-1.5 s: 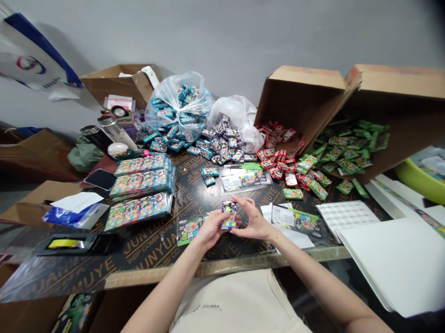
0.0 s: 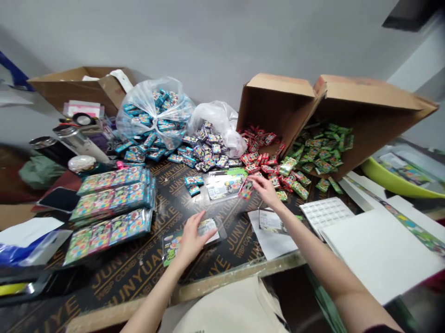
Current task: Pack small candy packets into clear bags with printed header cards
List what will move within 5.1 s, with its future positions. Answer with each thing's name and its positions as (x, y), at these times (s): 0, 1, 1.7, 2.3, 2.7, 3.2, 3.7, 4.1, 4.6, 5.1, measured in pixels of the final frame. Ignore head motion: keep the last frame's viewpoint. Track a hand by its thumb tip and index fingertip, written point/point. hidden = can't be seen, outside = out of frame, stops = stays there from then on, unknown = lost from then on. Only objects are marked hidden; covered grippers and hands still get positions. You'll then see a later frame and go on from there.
clear bag with printed card: (193, 239) (202, 238) (197, 238) (193, 242) (201, 238) (204, 233) (207, 239) (213, 231) (221, 245) (231, 245)
red candy packet: (246, 189) (225, 227) hidden hidden hidden hidden hidden hidden hidden hidden
green candy packet: (281, 195) (281, 195) (263, 193) (229, 222) (228, 228) (227, 216) (231, 220) hidden hidden hidden
left hand: (215, 230)/(209, 213) (206, 248)/(203, 214) (218, 230)/(214, 215) (219, 233)/(215, 221) (211, 250)/(206, 212) (212, 242)/(200, 203) (213, 249)/(204, 207) (214, 223)/(199, 206) (210, 217)/(212, 213) (220, 217)/(218, 215)
right hand: (253, 184)/(248, 179) (227, 245)/(222, 211) (261, 202)/(273, 180) (233, 237)/(230, 206) (232, 242)/(227, 210) (234, 228)/(225, 196) (238, 231)/(222, 197) (232, 198)/(232, 186) (230, 209)/(230, 199) (231, 213)/(230, 212)

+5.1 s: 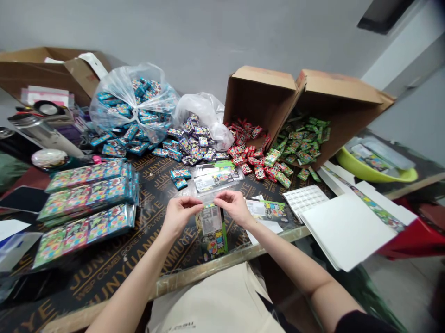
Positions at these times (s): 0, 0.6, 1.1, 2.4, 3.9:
clear bag with printed card: (213, 229) (215, 229) (215, 232) (215, 229) (197, 229)
left hand: (205, 207)/(203, 205) (207, 207)/(206, 209) (209, 213)/(209, 216) (209, 211)/(213, 210) (191, 228)/(197, 203)
right hand: (215, 202)/(215, 201) (231, 201)/(227, 194) (221, 209)/(218, 210) (250, 202)/(249, 203) (253, 198)/(251, 197)

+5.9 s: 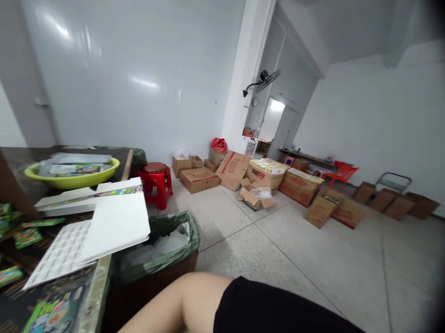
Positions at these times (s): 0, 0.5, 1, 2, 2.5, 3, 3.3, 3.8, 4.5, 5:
clear bag with printed card: (46, 316) (46, 316) (46, 316) (46, 316) (46, 316) (46, 316) (46, 316) (46, 316) outside outside

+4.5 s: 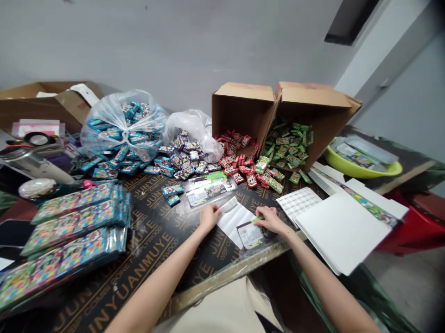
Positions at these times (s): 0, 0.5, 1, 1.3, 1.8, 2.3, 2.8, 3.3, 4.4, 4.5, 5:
clear bag with printed card: (256, 231) (252, 228) (252, 228) (252, 228) (252, 228) (252, 228) (260, 226) (253, 235) (200, 258) (198, 272) (187, 269)
white backing paper: (235, 220) (244, 215) (244, 216) (245, 215) (245, 208) (257, 199) (402, 283) hidden hidden hidden hidden
left hand: (221, 211)/(219, 213) (238, 208)/(235, 207) (241, 207)/(239, 209) (241, 207)/(238, 209) (246, 197)/(246, 200) (251, 198)/(251, 199) (256, 244)/(252, 214) (240, 229)/(246, 226) (169, 232)/(209, 234) (189, 243)/(219, 247) (187, 244)/(206, 230)
right hand: (255, 223)/(258, 218) (248, 204)/(244, 200) (248, 205)/(247, 206) (253, 201)/(250, 189) (253, 197)/(247, 189) (255, 205)/(276, 172) (416, 302)/outside (274, 224)/(291, 193) (215, 227)/(211, 186) (208, 230)/(185, 214) (194, 225)/(211, 183)

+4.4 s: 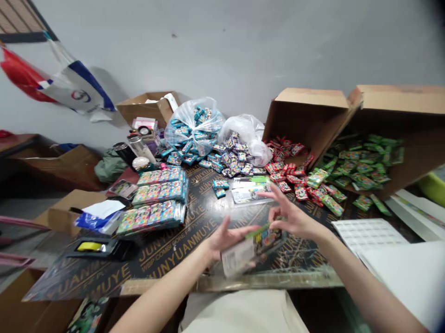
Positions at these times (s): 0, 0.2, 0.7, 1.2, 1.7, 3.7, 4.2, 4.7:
clear bag with printed card: (250, 248) (248, 260) (238, 253) (232, 252) (241, 246) (242, 235) (249, 238) (233, 238)
left hand: (228, 217)/(259, 230) (244, 231)/(267, 246) (243, 231)/(257, 226) (242, 233)/(249, 225) (245, 231)/(250, 219) (235, 227)/(250, 225) (255, 244)/(261, 230) (240, 222)/(247, 218)
right hand: (270, 224)/(271, 186) (262, 226)/(246, 204) (250, 217)/(273, 182) (244, 212)/(265, 181) (251, 205)/(280, 186) (251, 207)/(291, 177) (254, 200)/(290, 179) (247, 208)/(260, 164)

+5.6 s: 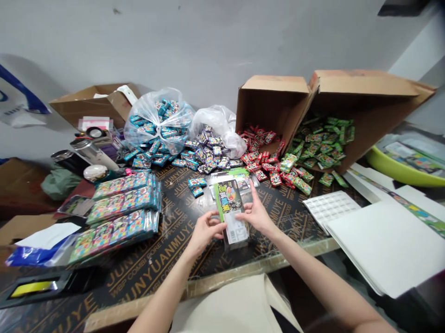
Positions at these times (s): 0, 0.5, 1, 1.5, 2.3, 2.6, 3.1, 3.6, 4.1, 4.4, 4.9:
clear bag with printed card: (232, 212) (235, 221) (236, 196) (230, 226) (227, 242) (230, 242) (230, 241) (232, 244) (218, 237) (194, 235) (188, 237)
teal candy packet: (197, 182) (197, 182) (197, 182) (197, 182) (197, 182) (197, 182) (197, 182) (197, 182) (197, 182) (197, 183) (202, 210)
left hand: (227, 222)/(224, 213) (228, 227)/(232, 222) (218, 219)/(223, 205) (219, 228)/(221, 214) (216, 218)/(220, 216) (220, 223)/(223, 215) (227, 225)/(225, 220) (227, 231)/(230, 232) (207, 215)/(207, 211) (172, 235)/(165, 229) (201, 213)/(200, 207)
right hand: (236, 217)/(251, 186) (239, 212)/(255, 186) (249, 192)/(270, 185) unknown

